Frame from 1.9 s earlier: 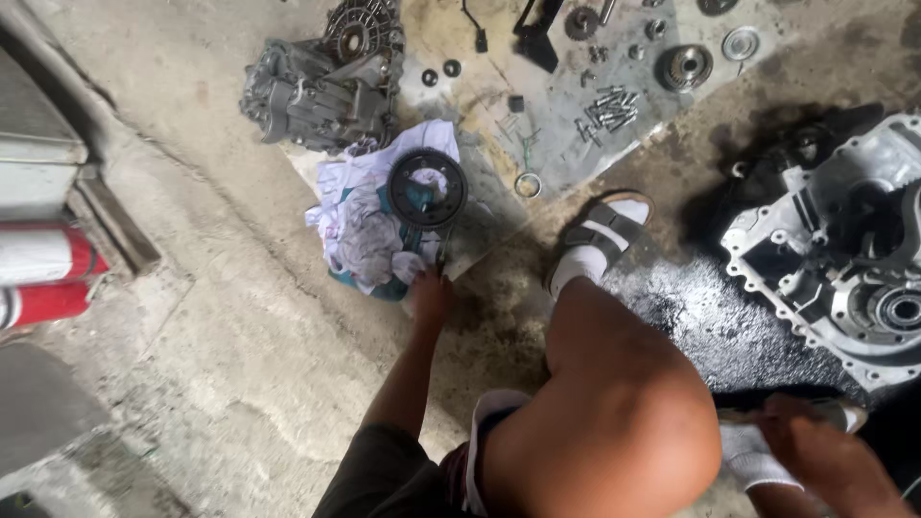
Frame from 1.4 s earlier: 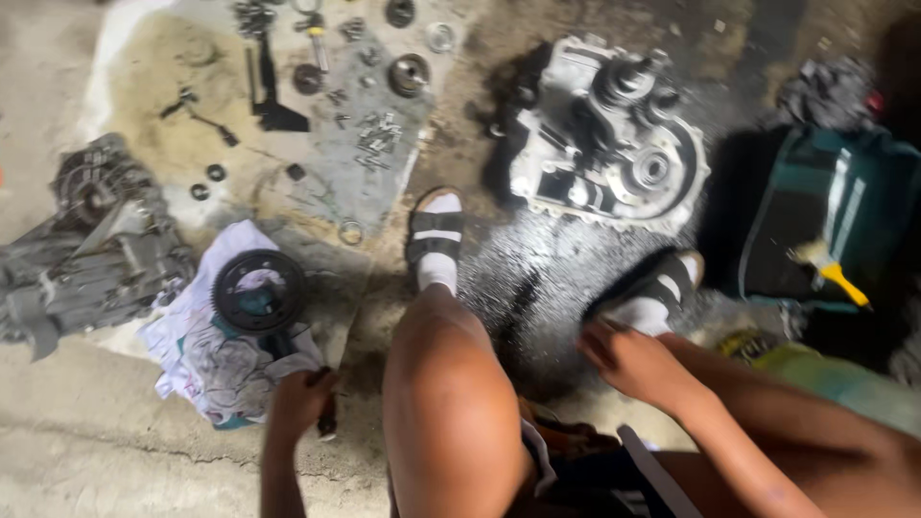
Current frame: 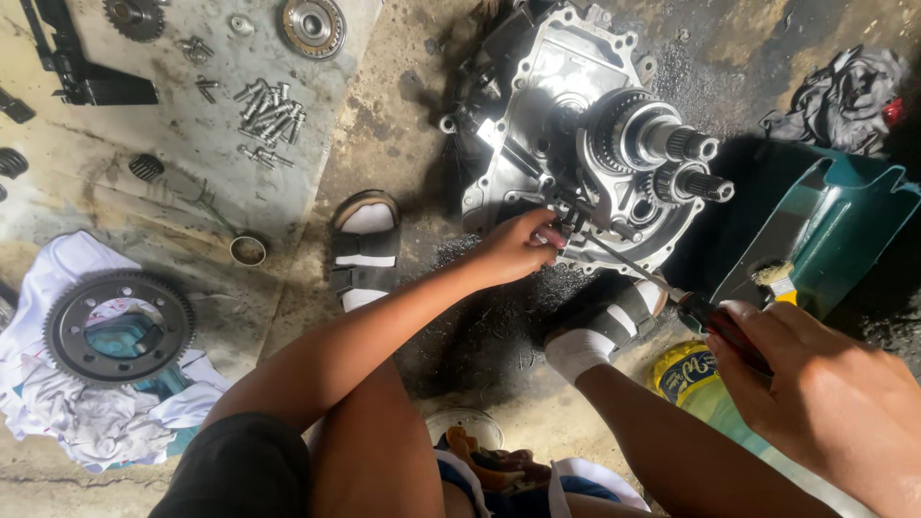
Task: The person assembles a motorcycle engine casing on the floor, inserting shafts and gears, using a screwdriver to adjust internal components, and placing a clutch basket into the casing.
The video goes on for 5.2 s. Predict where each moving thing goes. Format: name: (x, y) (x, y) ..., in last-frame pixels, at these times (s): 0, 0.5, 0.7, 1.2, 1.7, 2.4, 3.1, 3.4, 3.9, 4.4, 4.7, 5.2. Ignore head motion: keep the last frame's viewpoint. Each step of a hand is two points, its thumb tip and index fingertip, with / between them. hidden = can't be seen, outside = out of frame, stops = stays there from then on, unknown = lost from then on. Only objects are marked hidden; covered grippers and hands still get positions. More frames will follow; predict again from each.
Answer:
long screwdriver with red and black handle: (681, 299) (672, 283) (669, 279) (651, 291) (710, 253) (654, 272) (667, 253) (697, 270) (695, 293) (707, 302) (715, 315) (704, 313)
left hand: (552, 255)/(557, 215) (553, 211)/(562, 216) (557, 211)/(566, 218) (559, 212)/(567, 215) (568, 214)/(577, 223) (557, 220)/(562, 226) (572, 224)/(575, 227) (569, 214)/(583, 225) (564, 210)/(580, 220) (548, 179)/(579, 212) (544, 209)/(582, 238) (541, 200)/(559, 214)
right hand: (713, 344)/(735, 314) (701, 327)/(734, 302) (706, 323)/(736, 298) (683, 345)/(706, 306) (736, 286)/(751, 273) (677, 311)/(706, 290) (696, 287)/(719, 256) (718, 307)/(763, 275) (722, 332)/(754, 312) (734, 343)/(769, 316) (745, 358)/(774, 319) (742, 357)/(763, 315)

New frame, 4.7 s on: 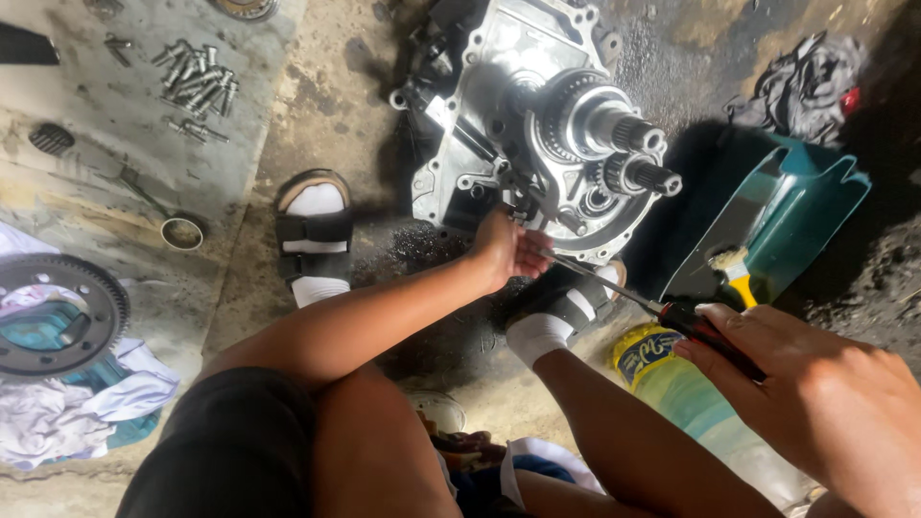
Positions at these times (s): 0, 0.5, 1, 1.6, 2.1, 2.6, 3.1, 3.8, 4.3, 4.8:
long screwdriver with red and black handle: (662, 311) (652, 308) (630, 286) (608, 322) (522, 308) (512, 285) (497, 258) (488, 240) (491, 236) (500, 318)
left hand: (505, 193)/(542, 224) (502, 183)/(520, 199) (506, 179)/(530, 203) (518, 187)/(530, 199) (512, 185)/(523, 195) (512, 181)/(526, 193) (519, 189)/(525, 200) (515, 199)/(518, 206) (515, 197)/(520, 203) (521, 190)/(524, 190)
right hand: (687, 355)/(718, 316) (685, 353)/(708, 311) (654, 328)/(674, 288) (621, 360)/(639, 331) (516, 337)/(531, 324) (506, 306)/(514, 296) (480, 258)/(480, 271) (473, 233)/(471, 238) (476, 230)/(475, 236) (484, 326)/(483, 341)

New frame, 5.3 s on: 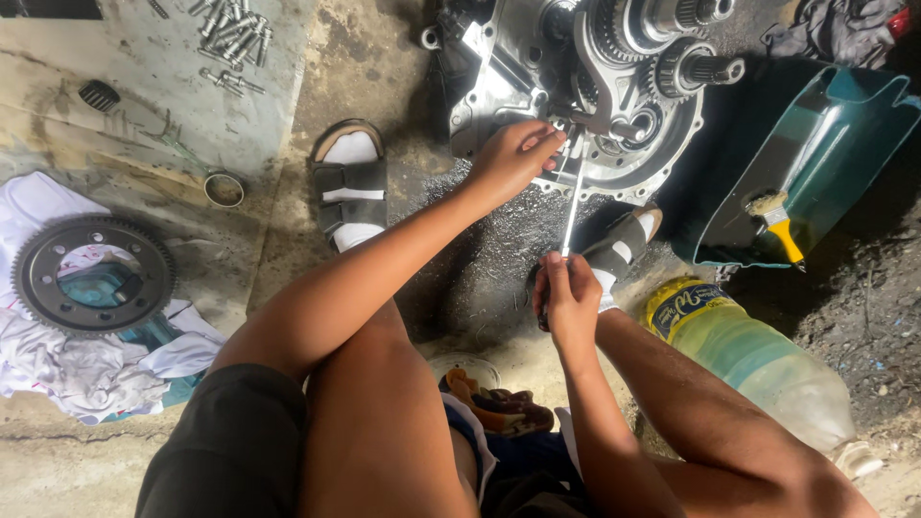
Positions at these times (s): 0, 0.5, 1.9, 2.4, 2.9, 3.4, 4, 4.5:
long screwdriver with red and black handle: (566, 248) (560, 251) (545, 181) (532, 248) (509, 206) (483, 184) (469, 198) (485, 201)
left hand: (562, 136)/(561, 145) (551, 145)/(550, 135) (558, 181)/(543, 173) (529, 164)/(522, 152) (484, 145)/(482, 126) outside (436, 57)/(431, 32) (429, 74)/(422, 55)
right hand: (557, 253)/(545, 263) (552, 257)/(533, 267) (507, 197)/(505, 196) (518, 246)/(514, 271) (505, 209)/(503, 224) (484, 196)/(485, 212) (469, 204)/(474, 220) (486, 199)/(490, 217)

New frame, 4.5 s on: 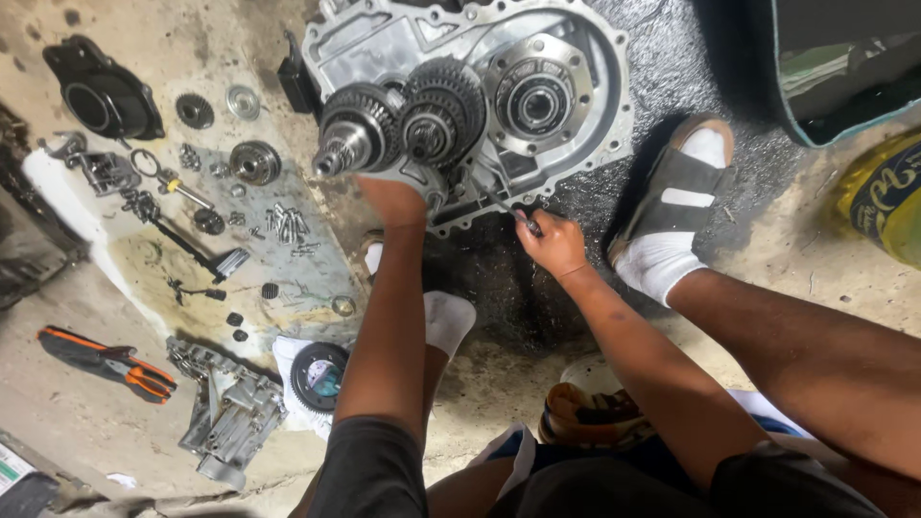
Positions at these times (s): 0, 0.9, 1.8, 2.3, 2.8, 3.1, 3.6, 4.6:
long screwdriver with red and black handle: (515, 213) outside outside outside outside outside outside outside
left hand: (404, 153)/(393, 143) (382, 76)/(313, 66) (362, 137)/(302, 134) (359, 144)/(298, 142) (362, 144)/(299, 141) (363, 147)/(300, 143) (364, 128)/(302, 125) (358, 116)/(300, 115)
right hand: (514, 211)/(532, 223) (623, 16)/outside outside outside outside outside outside outside

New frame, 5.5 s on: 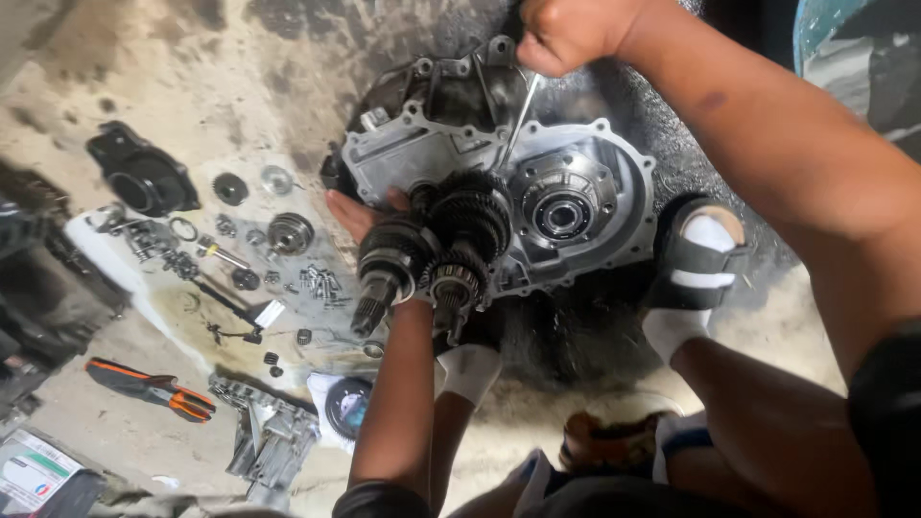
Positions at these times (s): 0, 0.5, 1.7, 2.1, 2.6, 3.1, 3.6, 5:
long screwdriver with red and black handle: (535, 79) (528, 77) (602, 108) (755, 192) (655, 149) (684, 153) stops
steel gear shaft assembly: (432, 252) (432, 252) (424, 242) (411, 255) (425, 251) (448, 255) (442, 253) (453, 251)
left hand: (394, 195)/(344, 190) (418, 360)/(417, 321) (299, 320)/(330, 342) (259, 351)/(304, 370) (272, 346)/(330, 356) (394, 298)/(407, 324) (397, 295)/(407, 322) (376, 301)/(390, 335)
right hand: (515, 49)/(555, 38) (513, 35)/(550, 23) (590, 50)/(606, 78) (666, 196)/(655, 197) (611, 174)/(624, 166) (458, 306)/(478, 291) (454, 283)/(477, 280) (466, 283)/(473, 279)

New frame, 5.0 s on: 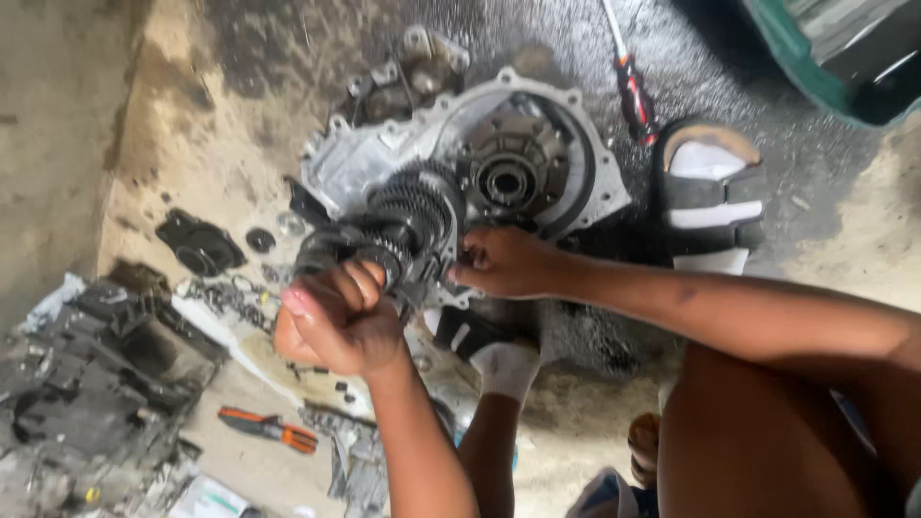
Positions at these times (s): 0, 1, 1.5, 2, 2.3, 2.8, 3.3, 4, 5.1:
long screwdriver with red and black handle: (625, 65) (625, 65) (625, 65) (627, 63) (651, 58) (648, 105) (652, 111) (597, 231) (547, 266)
steel gear shaft assembly: (381, 237) (379, 239) (370, 245) (370, 242) (389, 241) (385, 238) (365, 246) (389, 234) (388, 249)
left hand: (280, 293)/(327, 327) (281, 303)/(329, 331) (317, 290)/(356, 321) (324, 269)/(357, 300) (341, 253)/(346, 255) (298, 292)/(327, 297) (201, 312)/(259, 348) (313, 231)/(322, 241) (274, 242)/(351, 261)
right hand: (460, 275)/(472, 270) (444, 253)/(466, 250) (456, 252)/(475, 254) (619, 96)/(657, 69) (644, 97)/(684, 87) (620, 174)/(647, 171) (619, 183)/(646, 169) (644, 260)/(663, 227) (555, 274)/(562, 265)

